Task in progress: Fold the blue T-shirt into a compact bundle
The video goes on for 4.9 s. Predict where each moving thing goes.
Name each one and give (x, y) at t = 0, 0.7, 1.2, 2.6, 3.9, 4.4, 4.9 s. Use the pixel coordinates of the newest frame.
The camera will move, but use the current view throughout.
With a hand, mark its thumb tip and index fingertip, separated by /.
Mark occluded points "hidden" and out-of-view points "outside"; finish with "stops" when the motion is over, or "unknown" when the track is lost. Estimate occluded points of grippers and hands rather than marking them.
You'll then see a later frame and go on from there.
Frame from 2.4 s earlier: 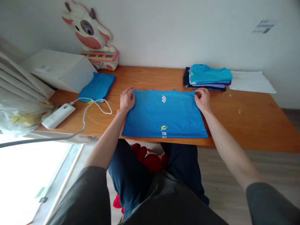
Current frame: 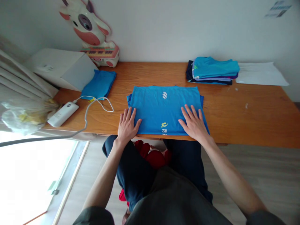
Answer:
left hand: (141, 120)/(136, 109) (124, 131)/(121, 122) (126, 131)/(122, 121) (124, 131)/(123, 125) stops
right hand: (179, 120)/(180, 107) (180, 137)/(177, 123) (145, 120)/(140, 122) (138, 123)/(136, 124) (147, 124)/(144, 126) (206, 131)/(199, 132) (134, 125)/(134, 128)

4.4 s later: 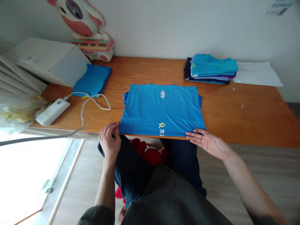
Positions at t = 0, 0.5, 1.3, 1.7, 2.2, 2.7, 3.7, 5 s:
blue T-shirt with printed logos: (163, 111) (163, 111) (162, 111) (163, 111) (164, 112) (164, 113) (163, 117) (163, 109)
left hand: (118, 129)/(119, 125) (117, 129)/(119, 126) (117, 129)/(118, 127) (118, 135)/(118, 133) (119, 136)/(119, 134) (118, 136)/(120, 135) (113, 131)/(111, 131) (126, 101)/(127, 100)
right hand: (203, 131)/(196, 132) (130, 125)/(130, 127) (215, 132)/(210, 133) (207, 139)/(204, 135) (206, 142)/(204, 138) (207, 142)/(206, 141) (219, 134)/(221, 133) (196, 98)/(198, 98)

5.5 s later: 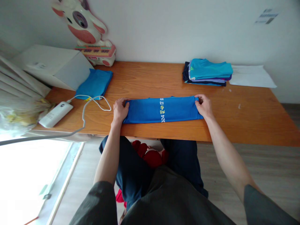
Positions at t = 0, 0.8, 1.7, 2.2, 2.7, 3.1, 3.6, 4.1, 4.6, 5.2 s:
left hand: (128, 104)/(130, 100) (129, 103)/(128, 101) (127, 102)/(127, 101) (130, 105)/(130, 98) (130, 104)/(131, 98) (131, 104)/(131, 98) (156, 106)/(154, 96) (151, 109)/(145, 98) (147, 113)/(139, 101) (146, 115)/(136, 103)
right hand: (195, 100)/(194, 97) (195, 101)/(193, 93) (196, 100)/(197, 100) (198, 100)/(193, 97) (198, 105)/(194, 94) (197, 106)/(195, 94) (172, 106)/(174, 95) (173, 110)/(175, 98) (170, 113)/(172, 101) (178, 114)/(179, 102)

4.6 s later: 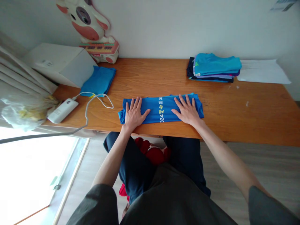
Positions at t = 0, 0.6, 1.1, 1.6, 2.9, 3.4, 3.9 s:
blue T-shirt with printed logos: (161, 109) (162, 112) (161, 113) (161, 112) (161, 116) (161, 120) (155, 120)
left hand: (149, 109)/(141, 98) (148, 112)/(139, 100) (146, 113)/(139, 102) (140, 112)/(138, 102) (126, 128)/(109, 131) (129, 131)/(130, 126) (157, 123)/(154, 117)
right hand: (173, 110)/(175, 97) (181, 111)/(182, 99) (159, 113)/(157, 101) (144, 116)/(142, 104) (152, 116)/(151, 101) (151, 123)/(150, 109) (185, 115)/(171, 111)

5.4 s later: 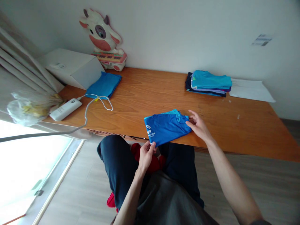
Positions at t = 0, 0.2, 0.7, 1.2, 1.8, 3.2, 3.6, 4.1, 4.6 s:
blue T-shirt with printed logos: (167, 127) (167, 127) (166, 128) (172, 141) (174, 158) (192, 145) (191, 140) (196, 136) (210, 124)
left hand: (155, 142)/(155, 148) (155, 142)/(156, 149) (156, 140)/(157, 142) (159, 146)/(159, 148) (161, 158)/(162, 150) (177, 147)/(168, 134) (177, 145)/(172, 132) (182, 148)/(172, 127) (190, 143)/(177, 121)
right hand: (185, 122)/(187, 111) (183, 123)/(183, 117) (181, 126)/(182, 124) (185, 149)/(192, 139) (186, 156)/(183, 153) (206, 144)/(215, 129) (207, 145)/(203, 138) (213, 139)/(208, 125) unknown

